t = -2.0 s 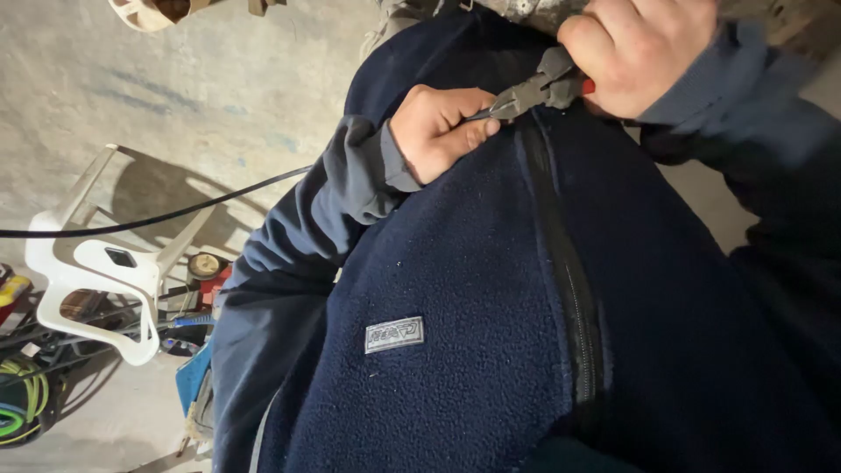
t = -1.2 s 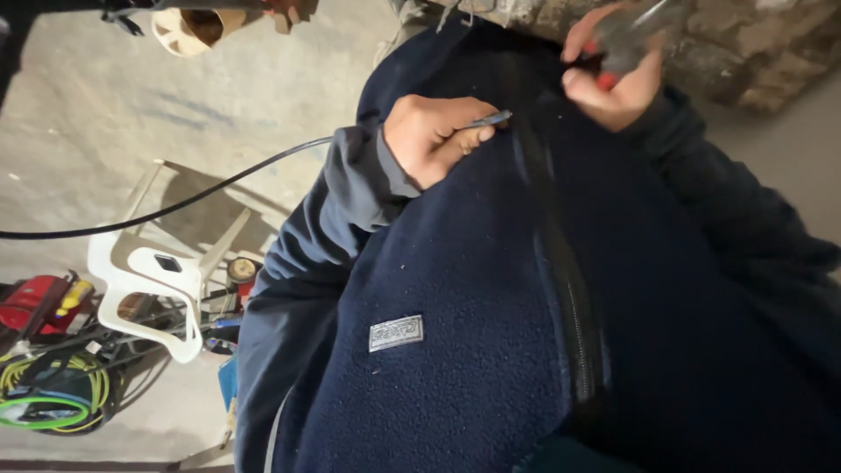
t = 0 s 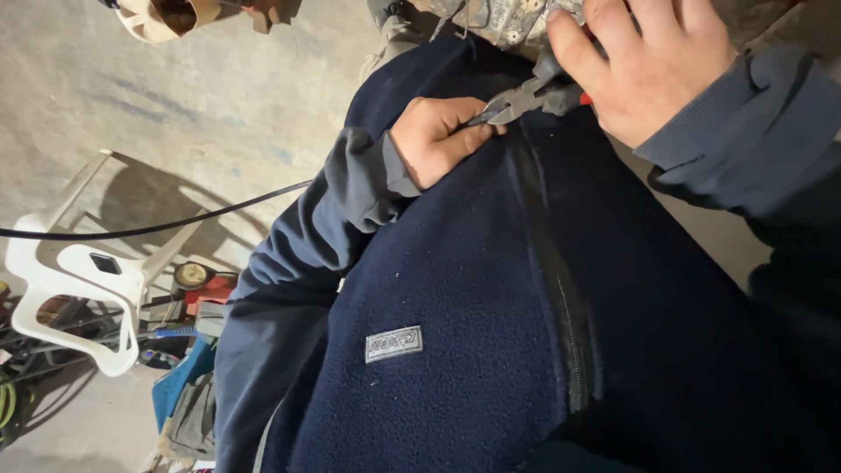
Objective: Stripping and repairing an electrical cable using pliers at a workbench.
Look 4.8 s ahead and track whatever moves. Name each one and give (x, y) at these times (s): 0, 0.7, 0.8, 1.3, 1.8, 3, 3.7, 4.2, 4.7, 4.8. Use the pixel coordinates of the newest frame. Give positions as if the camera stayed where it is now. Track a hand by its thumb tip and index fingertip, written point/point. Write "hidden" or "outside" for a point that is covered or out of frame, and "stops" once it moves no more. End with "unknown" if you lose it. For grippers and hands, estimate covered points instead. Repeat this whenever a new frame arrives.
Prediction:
red-handled cutting pliers: (549, 89) (550, 100) (551, 102) (568, 140) (591, 141) (574, 113) (570, 115) (575, 122) (579, 108) (576, 109)
black electrical cable: (236, 206) (240, 202) (241, 189) (249, 88) (258, 70) (260, 164) (256, 180) (267, 120) (256, 176) (256, 174)
left hand: (488, 130)/(500, 127) (492, 134)/(503, 132) (492, 140)/(495, 129) (500, 163)/(482, 145) (508, 165)/(491, 145) (501, 151)/(509, 135) (501, 153)/(509, 136) (500, 162)/(502, 141) (501, 146)/(508, 135) (500, 146)/(505, 135)
right hand: (595, 48)/(577, 19) (592, 73)/(586, 61) (591, 82)/(585, 63) (609, 147)/(578, 117) (630, 176)/(579, 155) (624, 70)/(605, 25) (622, 81)/(627, 81) (595, 110)/(599, 97) (619, 95)/(607, 57) (641, 87)/(620, 62)

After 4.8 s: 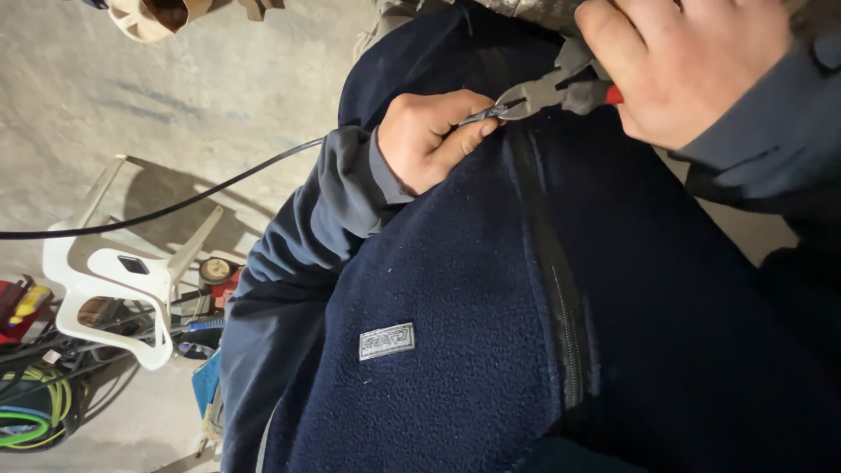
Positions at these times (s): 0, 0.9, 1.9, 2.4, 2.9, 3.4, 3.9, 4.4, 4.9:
red-handled cutting pliers: (570, 83) (581, 127) (598, 72) (561, 72) (569, 67) (563, 74) (556, 74) (547, 63) (554, 72)
black electrical cable: (242, 176) (238, 100) (227, 204) (223, 219) (220, 231) (222, 215) (223, 219) (218, 232) (224, 221)
left hand: (491, 128)/(497, 116) (508, 160)/(499, 136) (479, 132)/(495, 118) (486, 116)/(491, 107) (484, 115)/(496, 105) (489, 124)/(499, 99) (489, 124)/(498, 98) (484, 121)/(502, 111) (487, 127)/(507, 111)
right hand: (641, 52)/(614, 26) (628, 132)/(595, 90) (617, 76)/(601, 20) (642, 17)/outside (641, 30)/outside (625, 49)/outside (631, 28)/outside (602, 12)/outside (606, 32)/(593, 12)

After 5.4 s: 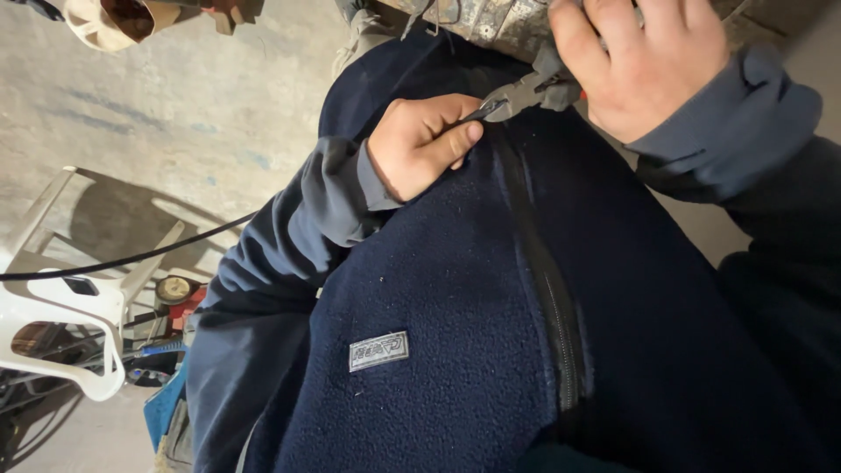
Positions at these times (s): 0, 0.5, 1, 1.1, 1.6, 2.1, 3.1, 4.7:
red-handled cutting pliers: (547, 84) (546, 87) (546, 88) (548, 94) (550, 96) (550, 116) (528, 81) (534, 66)
black electrical cable: (215, 230) (214, 236) (215, 234) (217, 230) (227, 229) (239, 221) (242, 225) (225, 221)
left hand: (480, 128)/(494, 118) (479, 127)/(496, 122) (486, 123)/(496, 130) (492, 127)/(495, 139) (489, 136)/(504, 122) (498, 146)/(509, 136) (511, 103)/(499, 65) (471, 108)/(475, 103)
right hand: (596, 41)/(574, 10) (589, 63)/(586, 40) (594, 63)/(580, 36) (587, 66)/(571, 34) (592, 67)/(590, 48) (561, 84)/(578, 84) (534, 79)/(536, 59) (589, 38)/(558, 3)

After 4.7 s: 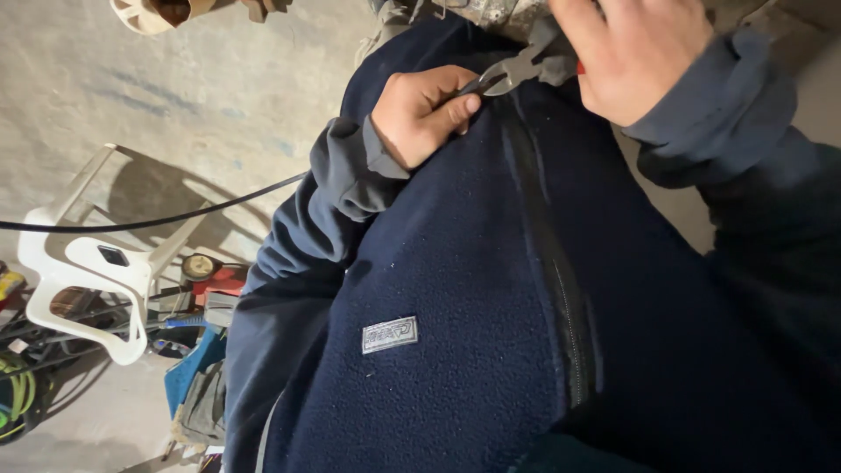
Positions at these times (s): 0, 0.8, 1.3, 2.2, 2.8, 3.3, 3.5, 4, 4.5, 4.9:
red-handled cutting pliers: (541, 58) (531, 59) (534, 64) (523, 80) (527, 76) (525, 74) (519, 76) (628, 21) (666, 35) (633, 35)
black electrical cable: (231, 202) (232, 202) (233, 204) (232, 203) (247, 204) (247, 204) (247, 208) (248, 173) stops
left hand: (478, 99)/(483, 95) (479, 103)/(475, 115) (479, 104)/(486, 106) (482, 109)/(481, 108) (492, 102)/(486, 81) (490, 102)/(485, 83) (487, 100)/(481, 81) (492, 116)/(496, 92) (487, 113)/(497, 100) (491, 120)/(502, 106)
right hand: (600, 30)/outside (582, 30)/outside (565, 59)/(562, 33) (541, 65)/(545, 50) (530, 61)/(531, 34) (522, 65)/(526, 43) (526, 63)/(525, 45) (622, 35)/(623, 1) (664, 57)/(650, 23) (589, 76)/(589, 51)

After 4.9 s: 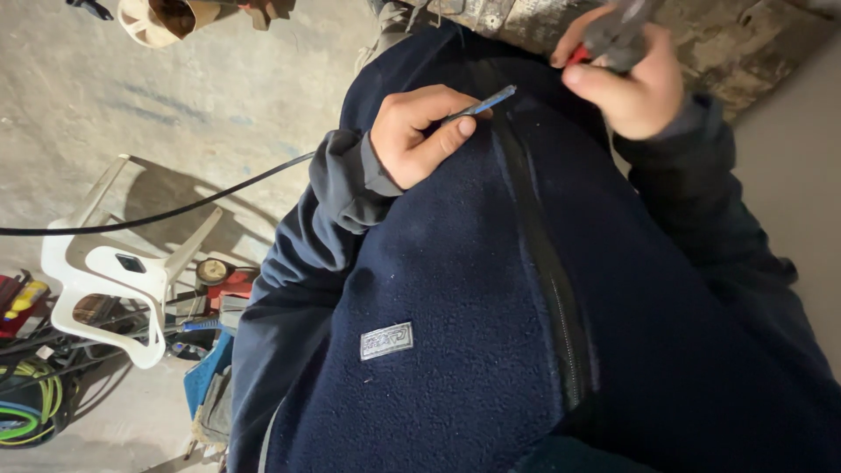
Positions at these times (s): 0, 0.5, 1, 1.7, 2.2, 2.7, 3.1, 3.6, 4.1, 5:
red-handled cutting pliers: (612, 37) (545, 19) (595, 13) (520, 63) (513, 70) (524, 80) (533, 89) (554, 105) (561, 122) (537, 87)
black electrical cable: (236, 188) (234, 199) (231, 213) (222, 218) (223, 210) (230, 204) (231, 185) (235, 152) (236, 90) (236, 185)
left hand: (472, 127)/(483, 113) (474, 134)/(489, 105) (460, 118)/(486, 95) (460, 106)/(475, 100) (463, 111)/(467, 119) (465, 121)/(476, 121) (476, 127)/(480, 115) (483, 122)/(475, 109) (473, 126)/(486, 101) (473, 124)/(476, 112)
right hand: (571, 79)/(570, 55) (552, 48)/(576, 6) (571, 29)/(582, 9) (577, 32)/(534, 8) (549, 32)/(521, 2) (552, 50)/(548, 40) (571, 59)/(551, 48) (595, 128)/(552, 96) (588, 144)/(540, 100) (611, 50)/(578, 27)

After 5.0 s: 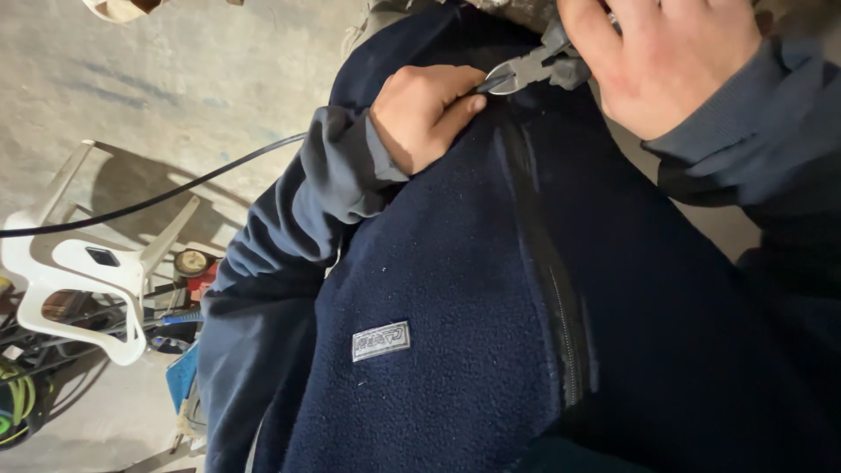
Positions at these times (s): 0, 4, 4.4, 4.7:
black electrical cable: (229, 167) (220, 198) (220, 197) (224, 191)
left hand: (482, 101)/(486, 89) (485, 101)/(498, 100) (492, 110)/(505, 106) (499, 110)/(510, 102)
right hand: (636, 20)/outside (583, 6)/outside (580, 32)/(578, 20) (572, 43)/(573, 25)

